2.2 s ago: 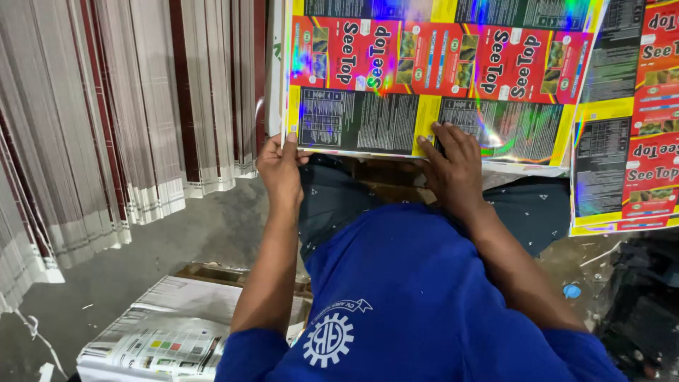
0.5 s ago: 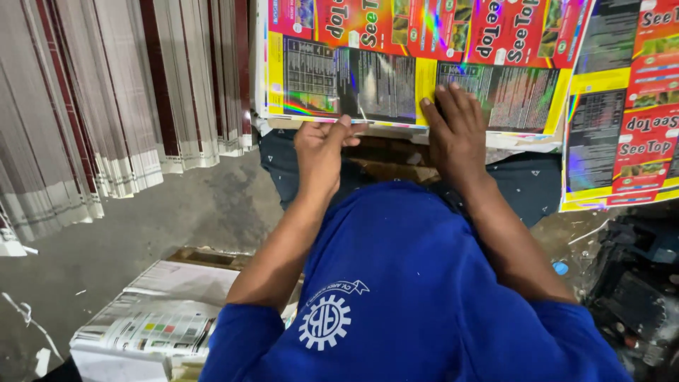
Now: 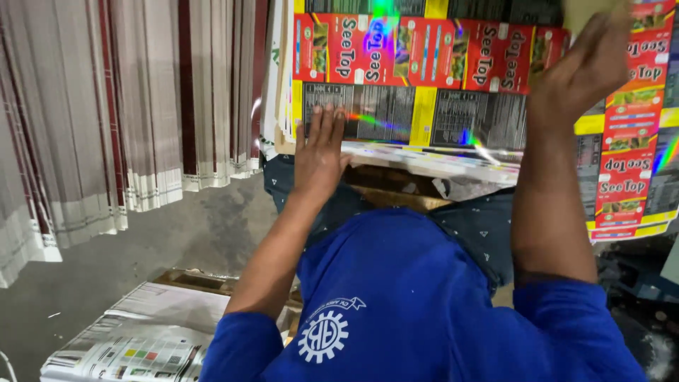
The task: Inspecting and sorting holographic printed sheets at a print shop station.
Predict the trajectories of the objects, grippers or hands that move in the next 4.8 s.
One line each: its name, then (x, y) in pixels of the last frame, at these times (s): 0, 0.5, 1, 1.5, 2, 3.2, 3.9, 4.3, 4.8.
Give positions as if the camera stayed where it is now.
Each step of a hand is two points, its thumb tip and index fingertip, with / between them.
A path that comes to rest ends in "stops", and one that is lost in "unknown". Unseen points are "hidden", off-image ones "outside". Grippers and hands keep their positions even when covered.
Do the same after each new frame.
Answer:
holographic SeeTop printed sheets: (589, 15) outside outside stops
left hand: (349, 156)/(340, 114) (340, 151)/(338, 120) (340, 151)/(337, 122) outside outside outside outside outside outside

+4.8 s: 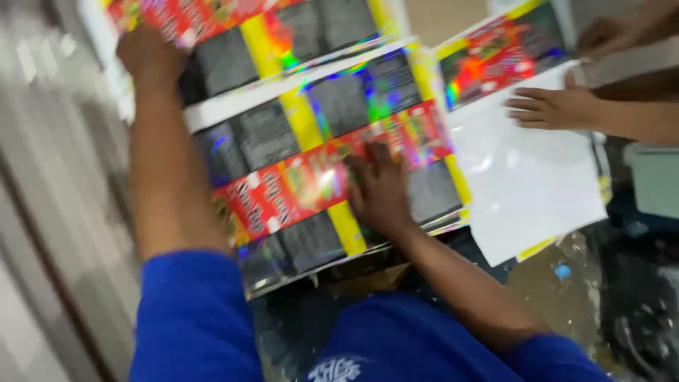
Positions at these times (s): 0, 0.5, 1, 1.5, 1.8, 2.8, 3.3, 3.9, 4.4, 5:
holographic SeeTop printed sheets: (324, 175) (324, 175) (324, 175) (324, 175) (324, 175) (320, 172) (399, 145) (413, 152) (348, 196) (353, 198)
left hand: (180, 49)/(156, 43) (207, 87)/(174, 81) (302, 232)/(288, 214) (314, 283)/(305, 258) (315, 283)/(306, 258) (336, 306)/(338, 297) (303, 282)/(261, 259) (289, 274)/(265, 256) (287, 283)/(278, 279) (282, 281)/(271, 276)
right hand: (347, 185)/(346, 156) (351, 182)/(358, 156) (341, 184)/(349, 157) (351, 216)/(358, 182) (364, 273)/(357, 241) (377, 239)/(361, 222) (412, 189)/(407, 180) (427, 198)/(417, 183) (386, 230)/(367, 225) (380, 231)/(366, 227)

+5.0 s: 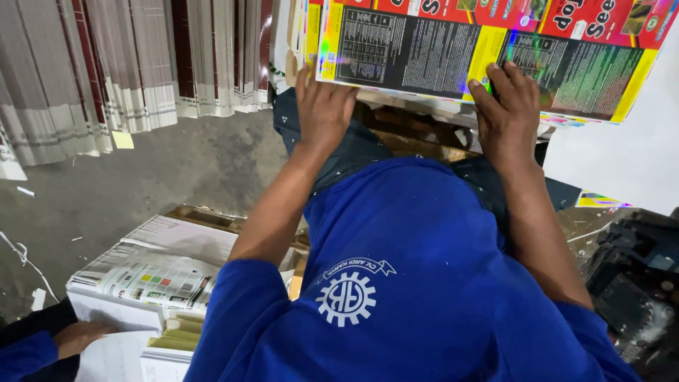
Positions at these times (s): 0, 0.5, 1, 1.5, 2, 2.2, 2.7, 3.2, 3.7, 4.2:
holographic SeeTop printed sheets: (488, 45) (480, 43) (476, 21) (483, 25) (505, 18) (501, 20) outside outside outside outside
left hand: (353, 89)/(349, 75) (303, 73)/(301, 69) (311, 73)/(316, 73) (310, 79)/(307, 70) (301, 55)/(315, 47) (275, 51)/(311, 41) (370, 28)/outside (372, 33)/outside (368, 39)/outside (365, 40)/outside
right hand: (479, 103)/(474, 87) (474, 101)/(468, 87) (459, 114)/(460, 84) (465, 110)/(464, 80) (489, 96)/(483, 71) (500, 96)/(494, 64) outside outside outside (465, 19)/outside

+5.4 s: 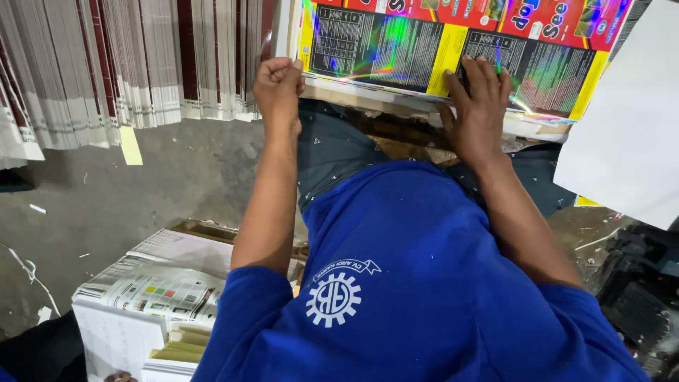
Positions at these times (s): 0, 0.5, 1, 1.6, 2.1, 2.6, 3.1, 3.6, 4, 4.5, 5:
holographic SeeTop printed sheets: (454, 45) (452, 50) (449, 51) (448, 54) (449, 54) (450, 53) (450, 48) (451, 49) (453, 45) (602, 57) (633, 58)
left hand: (298, 62)/(290, 63) (289, 56)/(293, 63) (313, 63)/(310, 63) (338, 73)/(336, 73) (351, 75)/(351, 72) (352, 75)/(352, 71) (352, 71)/(351, 70) (350, 68)/(350, 70) (355, 66)/(354, 66) (370, 91)/(350, 34) (348, 86)/(331, 30)
right hand: (444, 109)/(447, 77) (436, 104)/(441, 74) (444, 100)/(442, 72) (443, 98)/(441, 71) (442, 99)/(440, 69) (440, 98)/(441, 72) (445, 92)/(441, 69) (455, 93)/(451, 62) (461, 90)/(460, 59) (629, 50)/(625, 41) (663, 69)/(648, 49)

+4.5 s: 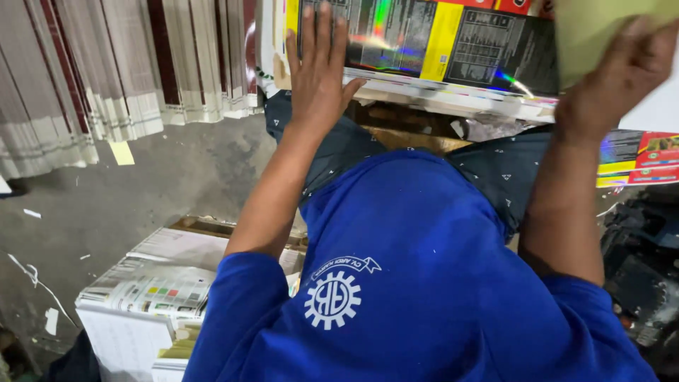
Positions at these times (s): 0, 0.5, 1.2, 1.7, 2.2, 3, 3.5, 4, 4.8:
holographic SeeTop printed sheets: (605, 32) (637, 32) (502, 29) (548, 22) (640, 35) (661, 71) (521, 34) (546, 30) (662, 41)
left hand: (361, 80)/(336, 20) (338, 76)/(316, 16) (322, 59)/(324, 37) (320, 41)/(298, 12) (338, 68)/(326, 23) (332, 72)/(326, 32) (340, 54)/(340, 36) (347, 6)/outside (347, 80)/(341, 45)
right hand: (634, 24)/(631, 14) (670, 43)/(654, 22) (516, 70)/(511, 37) (544, 44)/(553, 28) (677, 44)/(663, 19) outside (548, 64)/(549, 29) (554, 48)/(550, 30) outside/(678, 15)

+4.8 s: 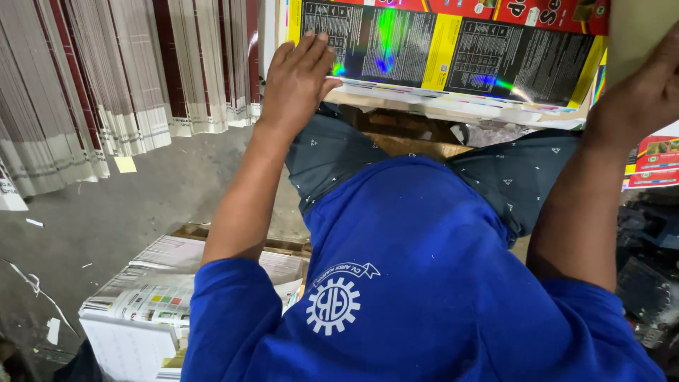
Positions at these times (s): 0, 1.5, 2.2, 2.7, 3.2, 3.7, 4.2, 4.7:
holographic SeeTop printed sheets: (642, 37) (464, 43) (600, 42) (541, 30) (464, 43) (465, 47) (590, 34) (619, 35)
left hand: (336, 84)/(330, 50) (331, 62)/(335, 53) (336, 81)/(323, 29) (326, 73)/(328, 53) (340, 56)/(326, 52) (351, 50)/(332, 48) (342, 85)/(330, 50) (323, 82)/(328, 60)
right hand: outside/(656, 12) (479, 84)/(469, 50) (623, 31)/(627, 19) (543, 52)/(539, 35) (452, 95)/(460, 57) (445, 99)/(453, 59) (594, 35)/(614, 12) (625, 45)/(620, 50)

